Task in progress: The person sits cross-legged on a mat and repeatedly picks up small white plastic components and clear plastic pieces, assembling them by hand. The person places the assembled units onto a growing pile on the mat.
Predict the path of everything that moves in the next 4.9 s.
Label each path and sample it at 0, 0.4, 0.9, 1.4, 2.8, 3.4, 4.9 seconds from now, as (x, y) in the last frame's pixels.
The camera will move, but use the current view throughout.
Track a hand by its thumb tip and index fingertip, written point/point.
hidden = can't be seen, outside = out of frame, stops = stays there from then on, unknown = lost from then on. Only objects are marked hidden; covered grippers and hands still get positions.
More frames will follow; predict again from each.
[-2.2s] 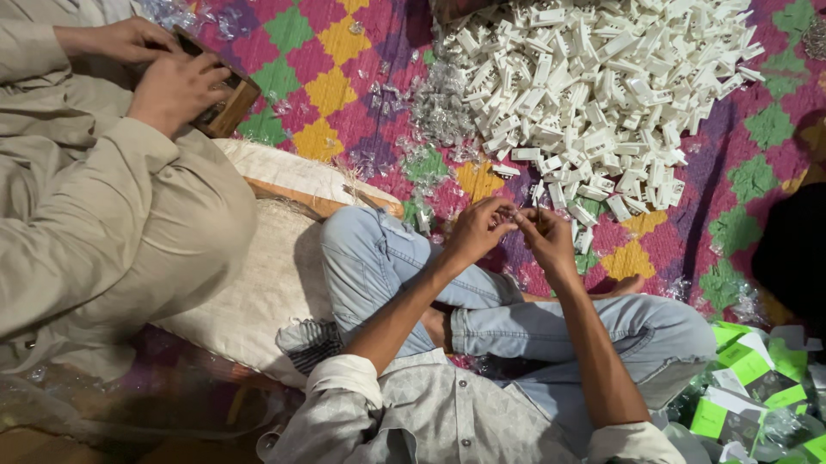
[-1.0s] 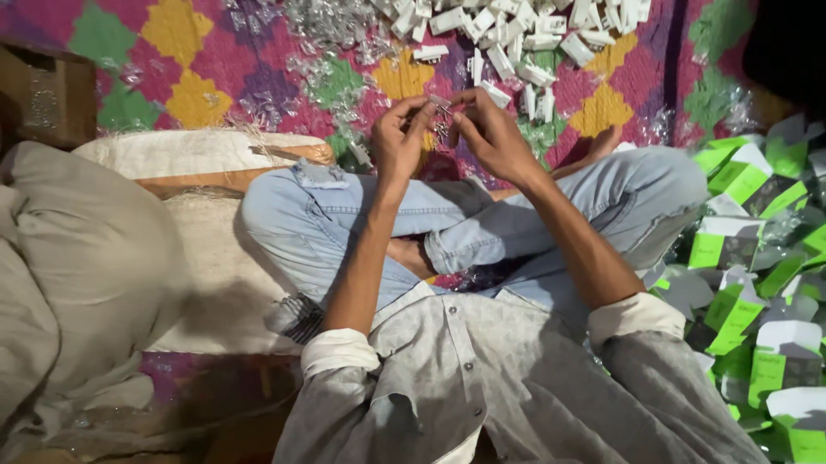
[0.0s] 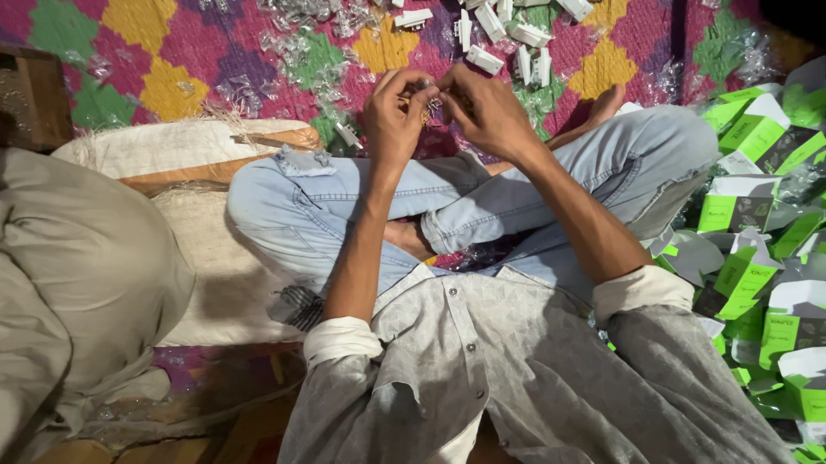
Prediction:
small clear plastic piece: hidden hidden hidden hidden (315, 65) (406, 70) (422, 90)
left hand: (434, 87)/(427, 81) (426, 83)/(418, 79) (428, 80)/(422, 75) (413, 82)/(417, 83) (332, 56)/(336, 58) (404, 77)/(408, 69) (415, 81)/(413, 85)
right hand: (440, 95)/(440, 90) (441, 91)/(441, 88) (443, 85)/(445, 84) (437, 86)/(435, 53) (431, 122)/(423, 124) (434, 89)/(439, 71) (431, 91)/(430, 80)

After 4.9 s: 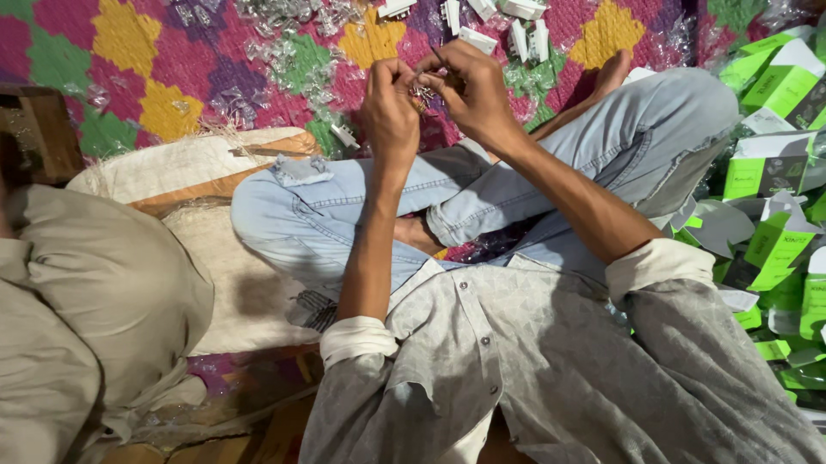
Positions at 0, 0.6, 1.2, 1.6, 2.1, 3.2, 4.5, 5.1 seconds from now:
small clear plastic piece: (414, 77) (420, 73) (419, 80) (417, 83) (419, 73) (430, 68) hidden hidden
small yellow-handled screwdriver: hidden (462, 63) (454, 67) (455, 70) (460, 66) (469, 60) (465, 44) (447, 47)
left hand: (407, 69)/(405, 72) (413, 69)/(418, 72) (404, 69)/(403, 78) (409, 75)/(410, 80) (416, 71)/(412, 76) (425, 67)/(432, 73) (327, 33)/(308, 21) (318, 17)/(324, 17)
right hand: (424, 77)/(421, 66) (431, 66)/(429, 66) (423, 79)/(419, 68) (424, 79)/(420, 70) (427, 73)/(422, 74) (438, 62)/(438, 69) (445, 45)/(445, 45) (439, 53)/(436, 49)

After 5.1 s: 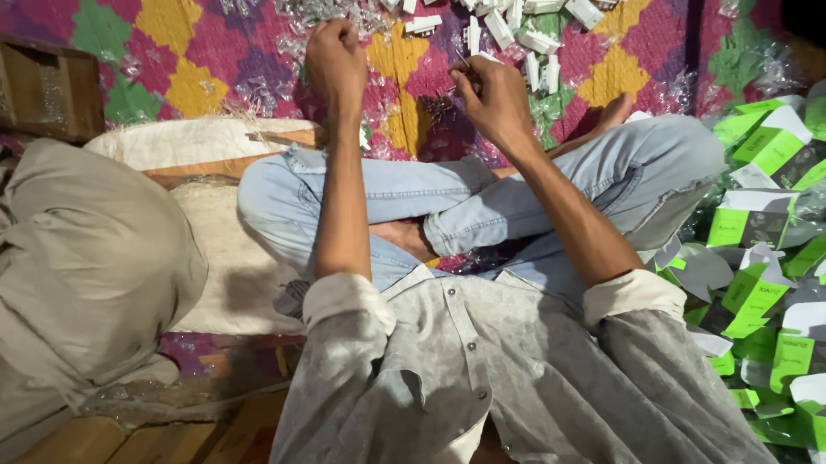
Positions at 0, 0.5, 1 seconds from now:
small yellow-handled screwdriver: (467, 72) (465, 90) (468, 94)
left hand: (352, 28)/(357, 29) (425, 96)/(412, 97) (437, 83)/(426, 75)
right hand: (459, 76)/(457, 73) (437, 95)/(435, 79) (443, 93)/(450, 90)

